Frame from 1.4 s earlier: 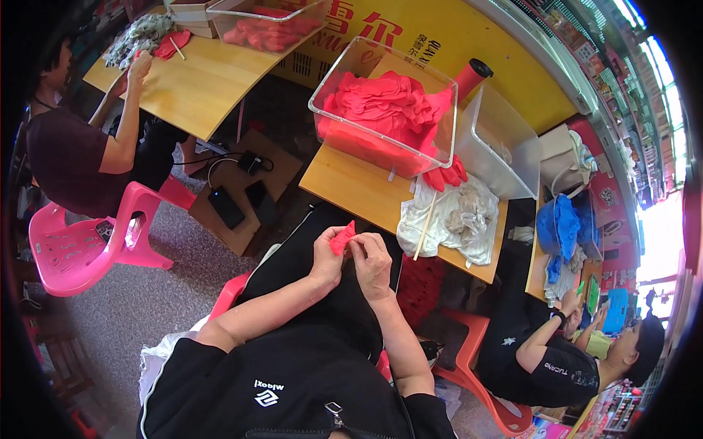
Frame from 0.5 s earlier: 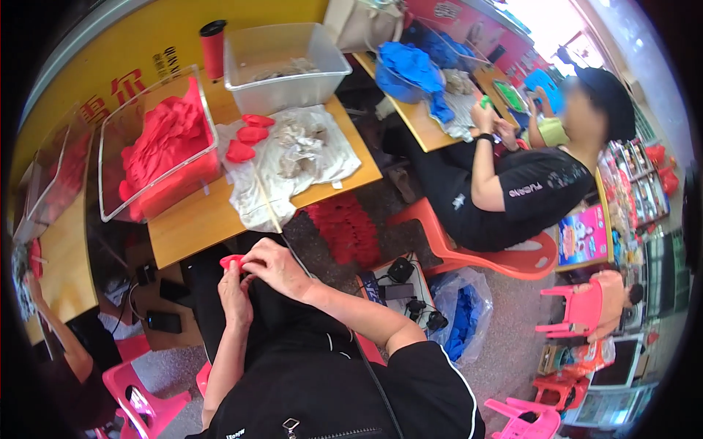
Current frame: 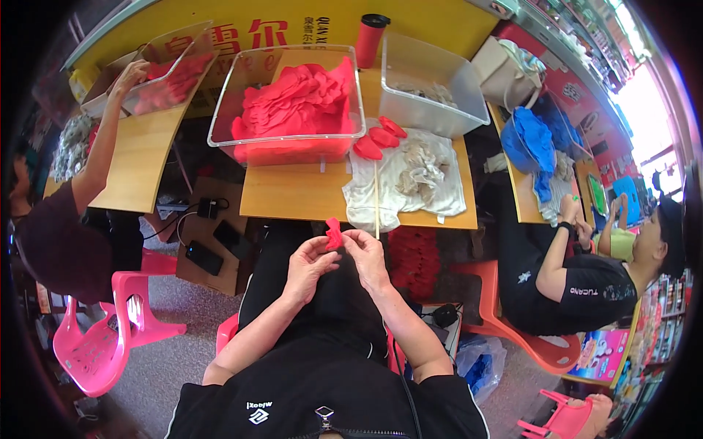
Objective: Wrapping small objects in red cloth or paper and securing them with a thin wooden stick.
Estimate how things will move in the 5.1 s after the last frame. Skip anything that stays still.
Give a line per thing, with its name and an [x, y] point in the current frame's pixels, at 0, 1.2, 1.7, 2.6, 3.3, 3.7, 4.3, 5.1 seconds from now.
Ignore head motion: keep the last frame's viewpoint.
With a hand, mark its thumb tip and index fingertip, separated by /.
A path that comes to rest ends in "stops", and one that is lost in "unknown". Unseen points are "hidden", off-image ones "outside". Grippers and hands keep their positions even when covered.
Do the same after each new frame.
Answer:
small red fabric pouch: [333, 235] [319, 240] [317, 247] [311, 241] [305, 242] [301, 237] [310, 239] [307, 240]
thin wooden stick: [377, 202] [377, 202] [377, 202] [377, 202] [376, 189] [395, 238] [343, 263] [336, 260]
left hand: [332, 252]/[330, 239] [321, 244]/[310, 254] [313, 245]/[307, 247] [299, 234]/[305, 241] [293, 229]/[299, 228] [286, 224]/[295, 223] [303, 231]/[311, 232] [297, 226]/[311, 232]
right hand: [343, 237]/[340, 234] [333, 247]/[334, 244] [333, 250]/[335, 249] [326, 257]/[327, 237] [376, 205]/[383, 194] [397, 247]/[390, 241] [364, 276]/[362, 270] [347, 272]/[340, 271]

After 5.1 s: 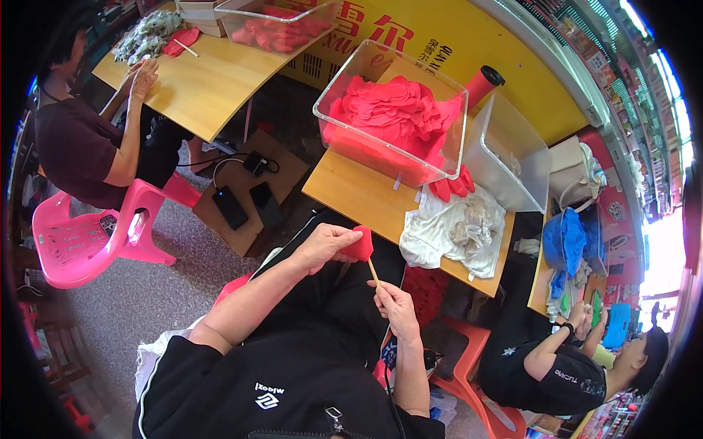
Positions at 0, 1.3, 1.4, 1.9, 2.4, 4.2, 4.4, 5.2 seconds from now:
small red fabric pouch: [359, 245] [361, 240] [360, 242] [363, 251] [370, 254] [377, 244] [374, 241] [360, 233]
thin wooden stick: [375, 274] [372, 267] [372, 267] [375, 274] [378, 278] [383, 272] [385, 269] [375, 258]
left hand: [358, 230]/[365, 239] [353, 218]/[366, 223] [354, 221]/[366, 226] [365, 237]/[372, 238] [375, 250]/[379, 249] [364, 241]/[371, 241] [365, 244]/[373, 246] [363, 214]/[368, 222]
right hand: [379, 289]/[370, 285] [380, 277]/[367, 286] [379, 276]/[369, 287] [382, 279]/[371, 289] [382, 284]/[372, 293] [390, 279]/[386, 281] [389, 277]/[381, 283] [382, 263]/[373, 271]

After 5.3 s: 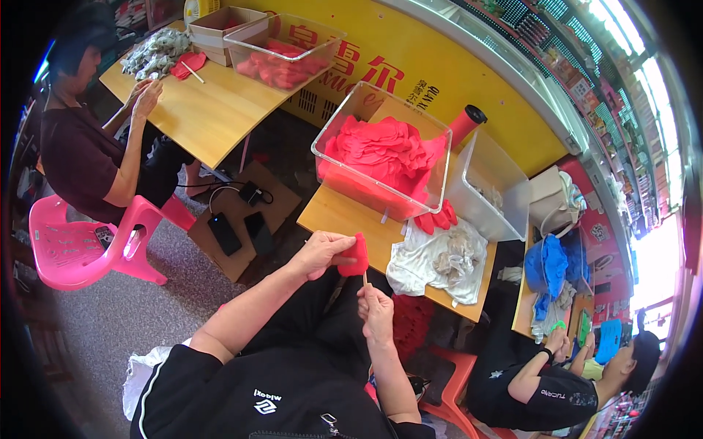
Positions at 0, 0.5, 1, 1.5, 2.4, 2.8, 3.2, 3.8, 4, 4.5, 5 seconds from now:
small red fabric pouch: [355, 257] [354, 253] [359, 255] [366, 263] [357, 258] [357, 261] [358, 258] [364, 262] [354, 259] [352, 275] [351, 274]
thin wooden stick: [365, 281] [364, 279] [369, 280] [370, 289] [368, 285] [365, 286] [364, 285] [371, 294] stops
left hand: [354, 239]/[361, 247] [342, 231]/[352, 239] [361, 238]/[372, 232] [364, 240]/[375, 248] [349, 241]/[361, 247] [352, 245]/[363, 247] [352, 246]/[363, 248] [361, 250]/[373, 254] [354, 249]/[363, 250] [359, 272]/[362, 274] [352, 255]/[363, 265]
right hand: [368, 286]/[358, 296] [369, 286]/[358, 298] [374, 286]/[364, 298] [375, 291]/[364, 303] [373, 291]/[363, 305] [370, 294]/[361, 306] [371, 291]/[361, 304] [376, 297]/[366, 310] [375, 297]/[367, 309] [375, 297]/[376, 300] [372, 300]/[364, 310]

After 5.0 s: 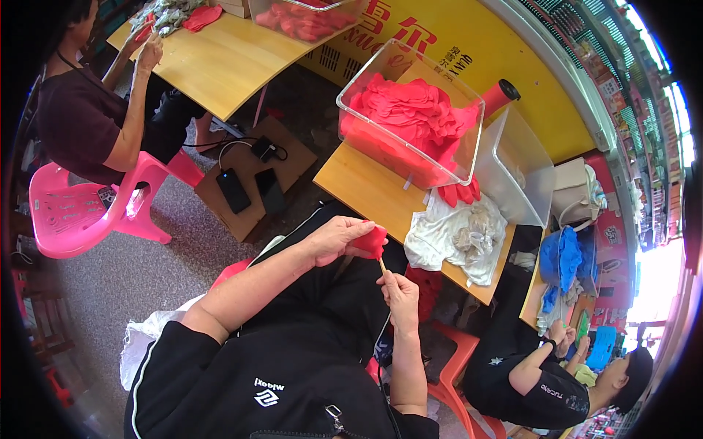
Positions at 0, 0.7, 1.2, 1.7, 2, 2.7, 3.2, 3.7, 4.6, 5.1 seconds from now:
small red fabric pouch: [369, 243] [366, 239] [374, 230] [377, 227] [371, 223] [383, 254] [386, 252] [380, 254] [326, 248] [332, 256]
thin wooden stick: [383, 268] [377, 266] [376, 265] [375, 257] [374, 250] [398, 249] [419, 232] [406, 233] [427, 228] [427, 228]
left hand: [373, 222]/[382, 234] [370, 224]/[378, 233] [367, 211]/[380, 214] [374, 213]/[384, 217] [365, 208]/[376, 211] [370, 250]/[369, 258] [366, 253]/[366, 254] [348, 234]/[348, 217] [327, 246]/[331, 245] [333, 255]/[338, 257]
right hand: [387, 272]/[378, 282] [380, 267]/[371, 279] [383, 267]/[371, 278] [379, 264]/[366, 271] [378, 258]/[366, 268] [408, 247]/[391, 250] [398, 247]/[398, 247] [392, 249]/[395, 250] [456, 238]/[458, 229] [480, 241]/[478, 235]

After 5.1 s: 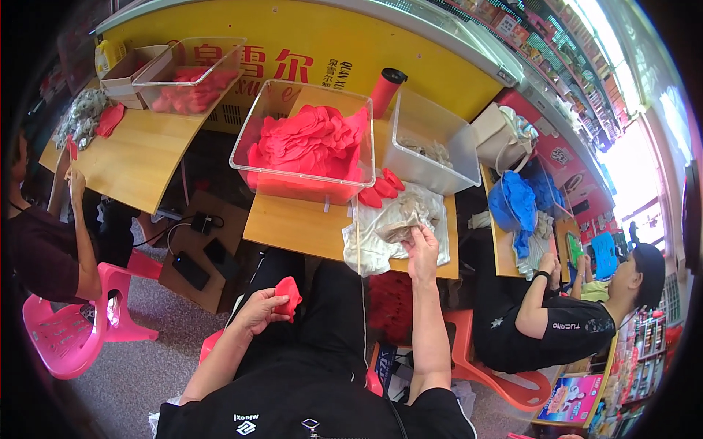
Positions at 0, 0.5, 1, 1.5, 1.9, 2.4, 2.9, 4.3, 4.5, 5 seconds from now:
small red fabric pouch: [287, 296] [316, 272] [314, 282] [288, 280] [295, 283] [300, 286] [306, 277] [307, 289] [303, 288] [293, 288]
gray-beige stuffing wad: [400, 228] [340, 267] [335, 274] [328, 290] [322, 297] [326, 298] [325, 301] [320, 312] [318, 312] [312, 309]
left hand: [286, 295]/[292, 295] [313, 269]/[323, 266] [313, 284]/[314, 283] [286, 277]/[293, 275] [291, 278]/[296, 280] [297, 282]/[300, 284] [305, 293]/[301, 287] [307, 294]/[301, 279] [306, 295]/[301, 280] [298, 293]/[299, 289]
right hand: [415, 227]/[411, 223] [356, 261]/[346, 256] [331, 273]/[323, 259] [335, 273]/[330, 269] [314, 293]/[312, 286] [318, 292]/[314, 284] [319, 291]/[314, 285] [314, 295]/[317, 293] [313, 294]/[313, 292] [311, 291]/[306, 284]

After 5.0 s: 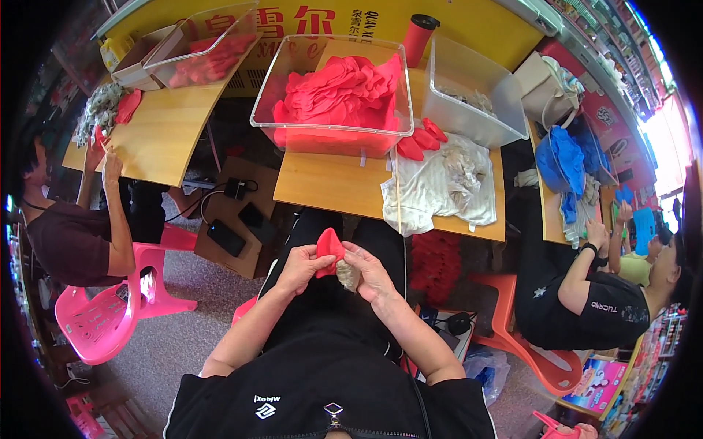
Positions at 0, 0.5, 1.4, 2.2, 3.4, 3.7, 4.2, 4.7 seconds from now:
small red fabric pouch: [328, 250] [334, 258] [328, 258] [332, 259] [327, 263] [333, 267] stops
left hand: [333, 256]/[335, 251] [339, 263]/[341, 261] [333, 251]/[339, 258] [339, 256]/[341, 271] [331, 255]/[340, 265] [338, 261]/[347, 276] [334, 250]/[343, 253] [338, 255]/[347, 259]
right hand: [348, 254]/[343, 246] [340, 260]/[343, 259] [346, 259]/[344, 257] [346, 255]/[345, 249] [341, 263]/[341, 254] [344, 272]/[348, 257] stops

